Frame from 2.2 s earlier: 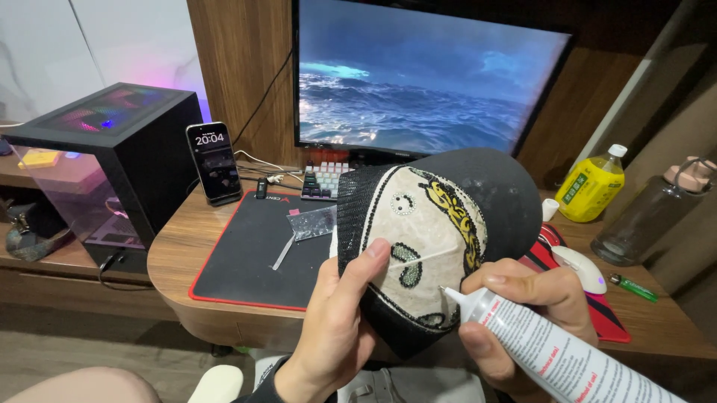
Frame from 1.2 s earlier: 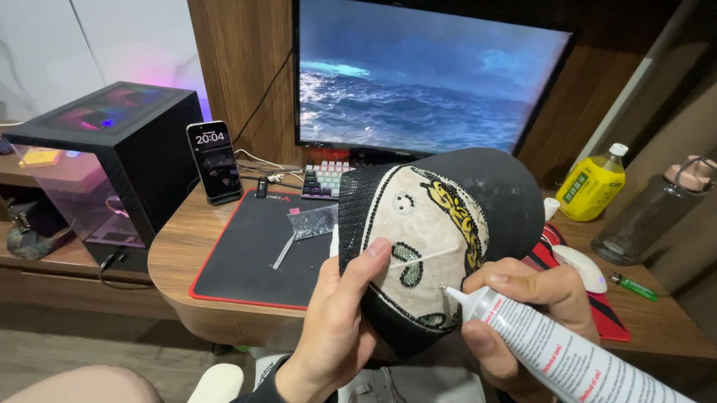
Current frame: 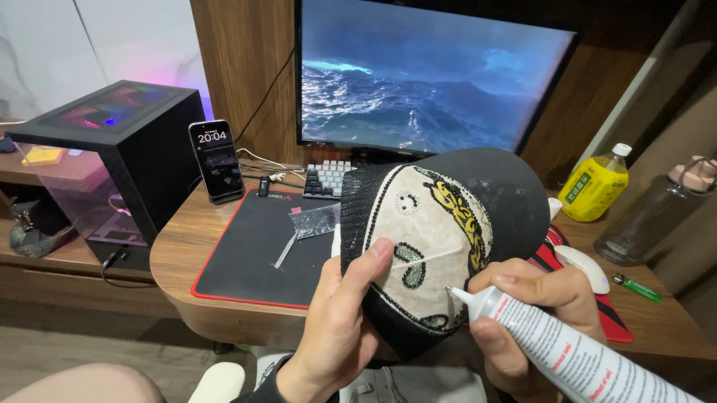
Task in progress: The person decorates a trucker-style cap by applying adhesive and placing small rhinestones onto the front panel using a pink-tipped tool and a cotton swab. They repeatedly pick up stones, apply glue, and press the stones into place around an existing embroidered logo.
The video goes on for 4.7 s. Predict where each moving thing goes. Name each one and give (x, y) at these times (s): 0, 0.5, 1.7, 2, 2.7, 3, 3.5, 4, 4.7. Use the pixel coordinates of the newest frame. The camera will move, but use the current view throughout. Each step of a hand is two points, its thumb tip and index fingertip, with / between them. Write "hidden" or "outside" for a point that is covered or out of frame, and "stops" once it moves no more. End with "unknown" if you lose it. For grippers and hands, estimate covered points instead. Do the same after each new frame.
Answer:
black and cream trucker cap: (435, 244) (436, 245) (437, 245) (439, 247) (259, 170) (270, 175) (282, 178) (306, 187) (388, 216)
B-7000 glue tube: (562, 353) (569, 351) (570, 352) (593, 346) (453, 209) (467, 217) (453, 238) (490, 267) (490, 267)
white cotton swab: hidden hidden hidden hidden (454, 264) (454, 264) hidden hidden (489, 230)
left hand: (385, 244)/(415, 233) (386, 244)/(416, 230) (386, 244)/(417, 230) (379, 236)/(412, 226) (186, 159)/(222, 130) (198, 160)/(235, 133) (213, 163)/(248, 137) (242, 164)/(275, 147) (338, 207)/(371, 190)
right hand: (480, 319)/(509, 291) (484, 316)/(513, 292) (487, 312)/(516, 293) (526, 314)/(551, 284) (468, 236)/(478, 173) (466, 232)/(484, 193) (446, 247)/(449, 240) (439, 264)/(442, 263) (498, 226)/(497, 231)

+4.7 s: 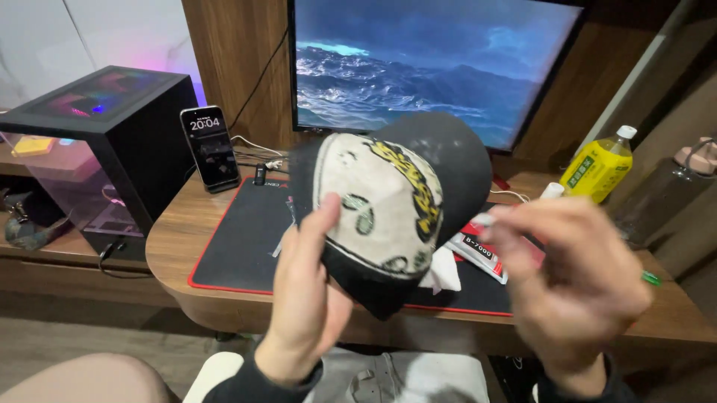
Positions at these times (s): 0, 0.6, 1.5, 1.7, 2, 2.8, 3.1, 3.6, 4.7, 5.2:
black and cream trucker cap: (387, 207) (400, 245) stops
white cotton swab: (491, 222) (428, 236) (426, 248) (429, 242) (430, 243) (426, 246) (426, 243) (429, 245) (429, 251) (427, 251)
left hand: (334, 199)/(369, 181) (350, 215)/(390, 205) (353, 215)/(383, 211) (352, 215)/(386, 209) stops
right hand: (500, 217)/(499, 222) (437, 243)/(437, 237) (439, 256)/(436, 246) (441, 247)/(441, 238) (443, 246)/(441, 239) (439, 252)/(437, 245) (439, 249)/(436, 239) (443, 249)/(442, 244) (442, 252)/(441, 248) (439, 254)/(437, 247)

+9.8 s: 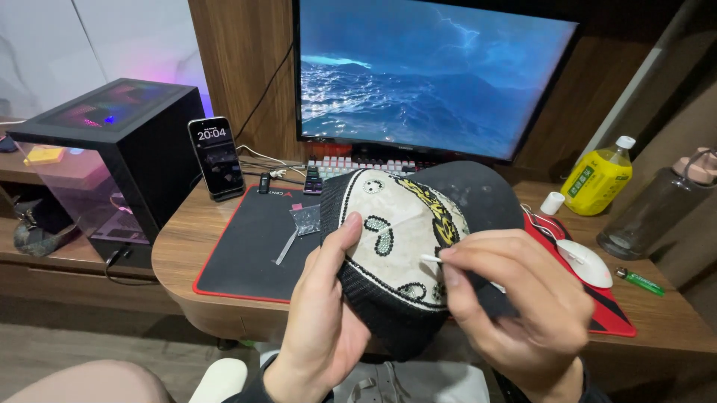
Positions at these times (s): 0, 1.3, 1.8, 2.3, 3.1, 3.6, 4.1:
black and cream trucker cap: (410, 250) (416, 258) (417, 258) (417, 258) (419, 257) (381, 223) (239, 169)
white cotton swab: (437, 260) (438, 264) (444, 261) (438, 266) (445, 256) (472, 225) hidden
left hand: (357, 220)/(389, 209) (358, 223)/(392, 212) (359, 222)/(397, 209) (359, 223)/(396, 212) (362, 223)/(399, 212) (313, 192)/(352, 174) (158, 157)/(197, 123)
right hand: (449, 259)/(450, 255) (451, 261)/(451, 259) (460, 260)/(458, 257) (451, 265)/(451, 259) (459, 257)/(459, 252) (485, 215)/(483, 226) (444, 258)/(451, 263)

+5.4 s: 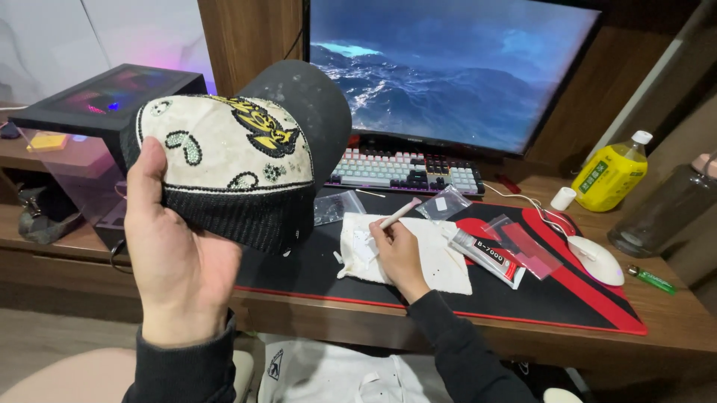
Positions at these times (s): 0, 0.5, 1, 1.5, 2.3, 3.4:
black and cream trucker cap: (240, 157) (246, 159) (254, 160) (377, 198) (430, 237) (429, 236)
white pink-tipped rhinestone picker pen: (395, 217) (389, 218) (395, 217) (569, 182) (607, 238) (602, 241)
left hand: (152, 143)/(191, 107) (160, 144)/(198, 108) (168, 146)/(208, 111) (318, 184)/(350, 163) (378, 221)/(424, 205) (378, 222)/(424, 208)
right hand: (374, 224)/(371, 228) (370, 227)/(369, 231) (374, 225)/(372, 231) (522, 180)/(512, 192) (496, 229)/(480, 238) (487, 232)/(475, 241)

